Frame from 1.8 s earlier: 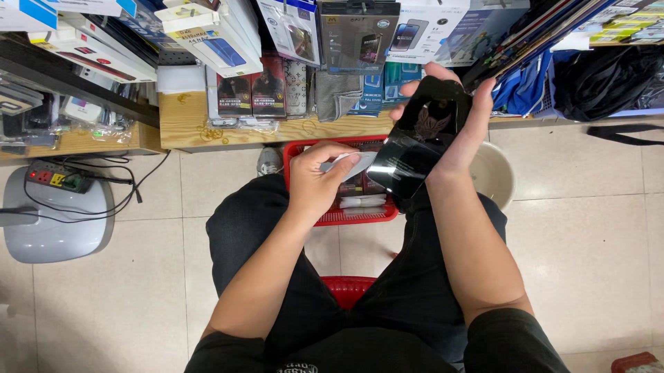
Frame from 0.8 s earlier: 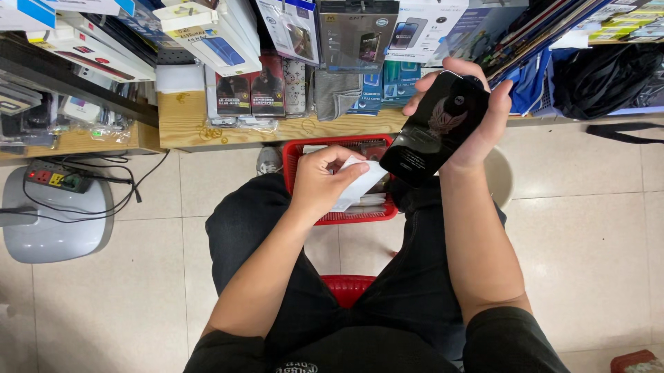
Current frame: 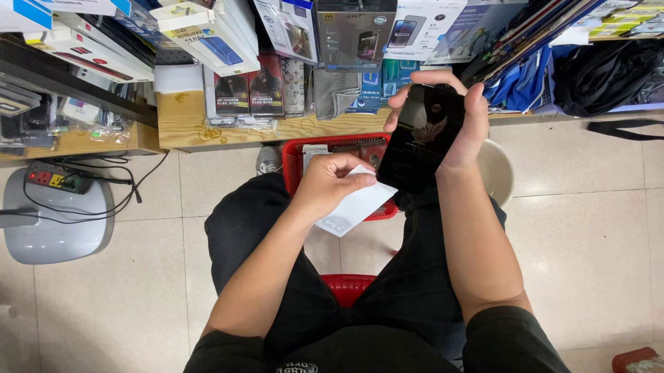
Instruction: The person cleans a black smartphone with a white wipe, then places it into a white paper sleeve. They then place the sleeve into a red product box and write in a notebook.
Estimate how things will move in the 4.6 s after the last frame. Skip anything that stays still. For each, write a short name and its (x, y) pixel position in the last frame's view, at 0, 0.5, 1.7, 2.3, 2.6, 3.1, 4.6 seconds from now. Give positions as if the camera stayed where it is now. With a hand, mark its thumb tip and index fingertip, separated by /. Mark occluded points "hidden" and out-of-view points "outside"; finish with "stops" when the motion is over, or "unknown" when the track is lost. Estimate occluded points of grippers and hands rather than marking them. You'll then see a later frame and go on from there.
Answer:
right hand: (476, 87)/(412, 82) (483, 81)/(417, 77) (463, 83)/(405, 81) (459, 86)/(403, 81) (453, 89)/(399, 83) (455, 87)/(401, 82) (486, 82)/(419, 69)

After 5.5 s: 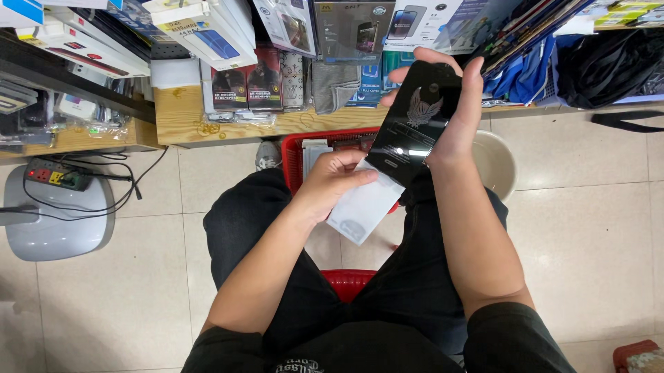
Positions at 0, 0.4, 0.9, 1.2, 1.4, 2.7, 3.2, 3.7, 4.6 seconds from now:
black glass screen protector: (415, 122) (412, 123) (396, 127) (389, 130) (397, 126) (367, 125) stops
white paper sleeve: (365, 203) (366, 201) (369, 206) (365, 204) (368, 201) (352, 188) stops
left hand: (377, 177)/(377, 170) (377, 174)/(371, 164) (375, 172)/(372, 153) (372, 170)/(368, 151) (368, 167)/(368, 145) (349, 145)/(340, 135) stops
right hand: (477, 61)/(414, 55) (473, 62)/(411, 56) (446, 75)/(388, 70) (427, 83)/(372, 80) (442, 75)/(383, 74) (390, 90)/(366, 82) (389, 87)/(366, 78) (385, 89)/(364, 80) (380, 90)/(360, 87)

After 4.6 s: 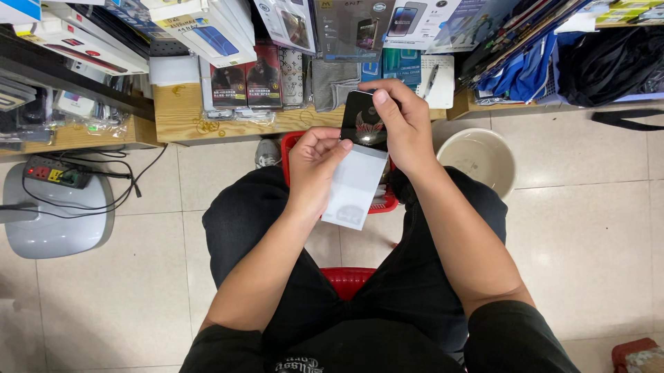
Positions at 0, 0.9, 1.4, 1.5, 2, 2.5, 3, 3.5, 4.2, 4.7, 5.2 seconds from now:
black glass screen protector: (364, 122) (344, 109) (350, 105) (352, 104) (349, 117) (343, 107) hidden hidden hidden hidden hidden
white paper sleeve: (354, 186) (340, 177) (347, 175) (352, 174) (337, 169) (339, 156) (336, 151) (318, 130) (320, 174) (319, 161) hidden
stack of white paper sleeves: (314, 144) (314, 144) (314, 144) (314, 144) (314, 144) (314, 144) (314, 144) (314, 144) (314, 144) (289, 125) (291, 143)
left hand: (351, 142)/(341, 133) (325, 130)/(314, 110) (329, 136)/(319, 105) (332, 138)/(321, 106) (326, 134)/(315, 111) (336, 134)/(317, 101) (345, 142)/(341, 133) (320, 124)/(311, 113) (267, 117)/(266, 109) (276, 119)/(278, 113) (276, 117)/(275, 108)
right hand: (381, 88)/(360, 85) (347, 125)/(354, 72) (358, 111)/(367, 67) (362, 107)/(370, 67) (369, 100)/(362, 92) (348, 131)/(348, 95) (347, 131)/(340, 111) (334, 133)/(334, 125) (329, 173)/(333, 172) (311, 170)/(339, 157) (322, 170)/(334, 170)

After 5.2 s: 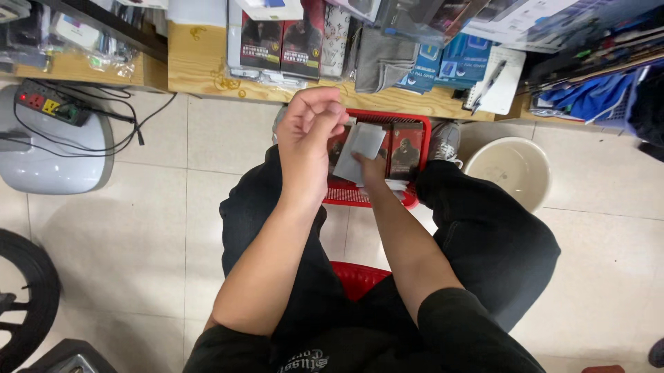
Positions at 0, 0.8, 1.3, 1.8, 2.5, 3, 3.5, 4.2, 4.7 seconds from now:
stack of white paper sleeves: (359, 152) (400, 139) (413, 135) (420, 135) (299, 227) (297, 247) (518, 85) (516, 64) (625, 81)
red product box: (338, 145) (338, 145) (338, 145) (338, 145) (338, 145) (338, 145) (338, 145) (380, 142) outside
left hand: (338, 108)/(336, 95) (391, 131)/(396, 113) (395, 128)/(388, 108) (392, 123)/(392, 121) (334, 261)/(334, 209) (310, 242)/(299, 203) (374, 105)/(370, 98) (380, 156)/(355, 119) (431, 131)/(410, 58)
right hand: (350, 153)/(362, 154) (412, 127)/(422, 126) (436, 115)/(439, 109) (442, 109)/(444, 107) (339, 205)/(328, 179) (362, 185)/(347, 155) (501, 92)/(501, 66) (493, 72)/(492, 66) (609, 100)/(596, 43)

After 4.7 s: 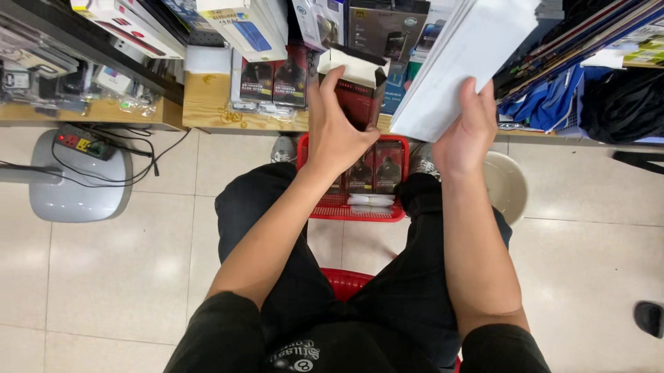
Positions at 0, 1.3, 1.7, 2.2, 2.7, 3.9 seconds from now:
stack of white paper sleeves: (464, 64) (411, 78) (438, 72) (427, 75) (430, 80) (414, 61)
red product box: (353, 99) (350, 116) (344, 148) (351, 145) (358, 155) (359, 145)
left hand: (372, 127)/(342, 71) (353, 147)/(366, 90) (358, 131)/(338, 93) (368, 135)/(349, 97) (373, 141)/(355, 103) (371, 136)/(351, 99)
right hand: (470, 82)/(468, 50) (424, 83)/(415, 79) (451, 75)/(448, 57) (443, 76)/(436, 55) (451, 73)/(443, 59) (397, 105)/(422, 77)

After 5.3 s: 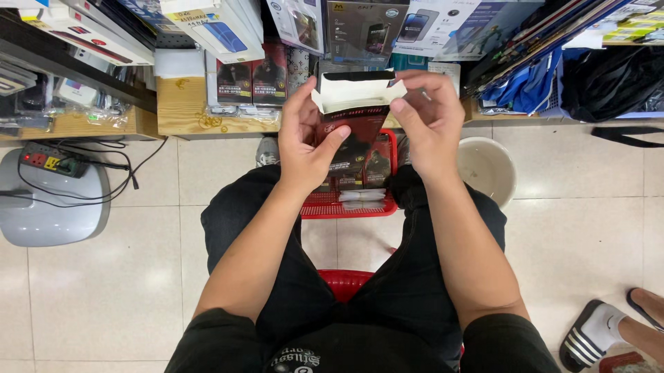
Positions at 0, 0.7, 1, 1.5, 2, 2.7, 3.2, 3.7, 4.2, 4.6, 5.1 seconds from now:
red product box: (355, 126) (352, 155) (355, 163) (349, 173) (334, 168) (246, 229) (222, 265) (220, 261) (218, 253) (209, 270) (192, 307)
spiral notebook with pen: (446, 75) (446, 75) (446, 75) (446, 75) (446, 75) (448, 69) (458, 135) (407, 280) outside outside outside
left hand: (351, 125)/(315, 83) (348, 127)/(324, 85) (354, 128)/(341, 94) (353, 126)/(341, 127) (330, 111)/(322, 110) (229, 190)/(230, 188) (213, 216)/(210, 208) (205, 247)/(163, 220) (197, 250)/(169, 231) (258, 297)/(246, 261) outside/(261, 303)
right hand: (392, 100)/(402, 85) (382, 104)/(373, 100) (392, 104)/(378, 103) (372, 112)/(368, 129) (405, 59)/(388, 79) (433, 101)/(430, 92) (478, 160)/(479, 142) (446, 273)/(457, 265) (386, 322)/(391, 315) (380, 339)/(383, 331) outside

